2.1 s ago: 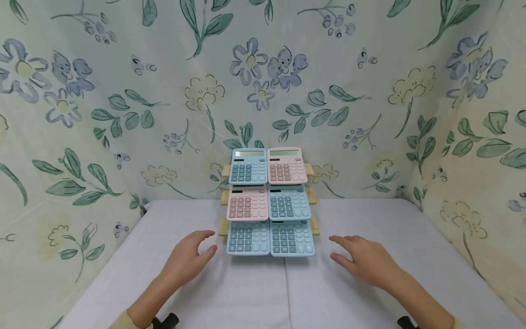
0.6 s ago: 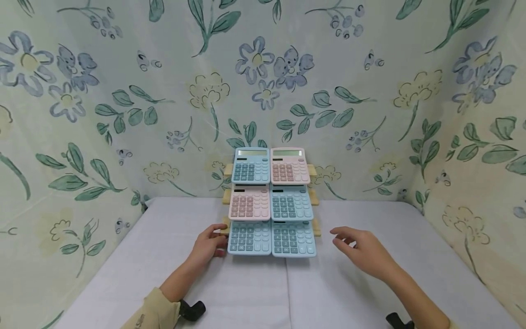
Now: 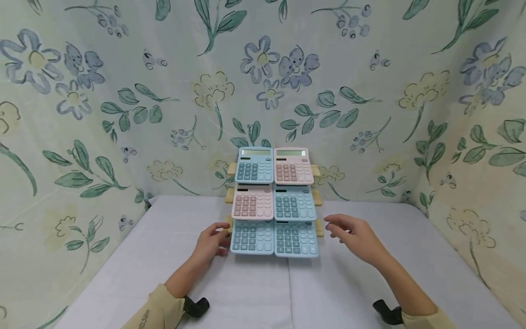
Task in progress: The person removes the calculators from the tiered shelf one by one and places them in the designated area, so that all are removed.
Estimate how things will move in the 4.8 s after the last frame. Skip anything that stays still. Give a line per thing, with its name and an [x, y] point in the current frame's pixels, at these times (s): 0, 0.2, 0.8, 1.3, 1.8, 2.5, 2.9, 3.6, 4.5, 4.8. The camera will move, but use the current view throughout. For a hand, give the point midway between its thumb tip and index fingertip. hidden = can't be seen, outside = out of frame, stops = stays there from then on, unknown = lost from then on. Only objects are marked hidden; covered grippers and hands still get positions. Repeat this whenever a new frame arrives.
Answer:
right hand: [330, 224] [329, 216] [327, 194] [327, 184] [324, 177] [318, 176] [316, 174] stops

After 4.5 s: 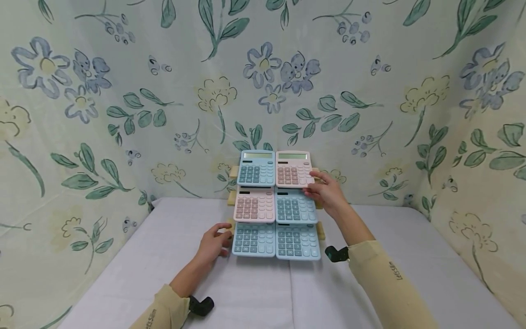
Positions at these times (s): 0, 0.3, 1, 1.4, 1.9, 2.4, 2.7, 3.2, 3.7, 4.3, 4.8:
pink calculator: [294, 170] [295, 169] [299, 171] [304, 172] [314, 173] [328, 175] [337, 177] [352, 180] [364, 186] [371, 198] [373, 207]
right hand: [314, 178] [315, 178] [320, 178] [327, 179] [337, 182] [351, 184] [361, 186] [376, 191] [388, 197] [395, 208] [393, 216]

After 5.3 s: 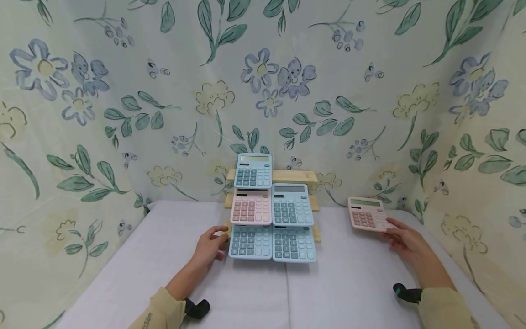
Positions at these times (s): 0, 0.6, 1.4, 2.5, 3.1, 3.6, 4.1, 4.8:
right hand: [394, 225] [400, 229] [402, 229] [405, 230] [404, 229] [408, 227] [397, 216] [364, 204]

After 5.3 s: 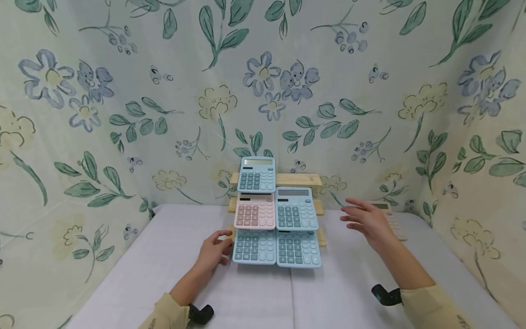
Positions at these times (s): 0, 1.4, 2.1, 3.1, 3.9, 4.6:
right hand: [351, 203] [299, 189] [286, 183] [278, 184] stops

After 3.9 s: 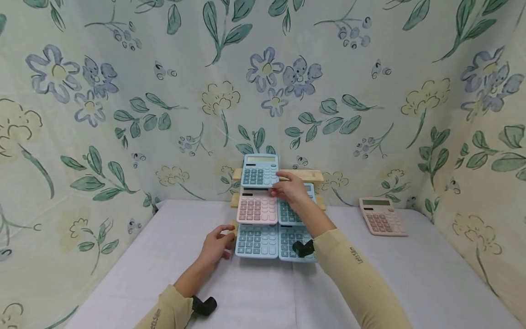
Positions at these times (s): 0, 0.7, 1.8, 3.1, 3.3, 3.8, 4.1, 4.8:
blue calculator: [260, 172] [263, 172] [279, 168] [318, 176] [324, 177] [338, 179] [348, 182] [352, 196]
right hand: [278, 180] [282, 179] [301, 177] [342, 185] [348, 187] [362, 190] [372, 194] [376, 207]

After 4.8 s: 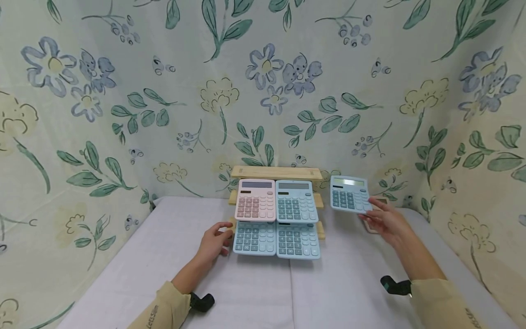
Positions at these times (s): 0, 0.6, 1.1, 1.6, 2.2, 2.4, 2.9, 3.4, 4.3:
blue calculator: [350, 195] [345, 207] [342, 212] stops
right hand: [373, 205] [367, 219] [364, 224] [364, 223] [368, 224] [369, 224] [372, 226] [376, 228] [378, 230]

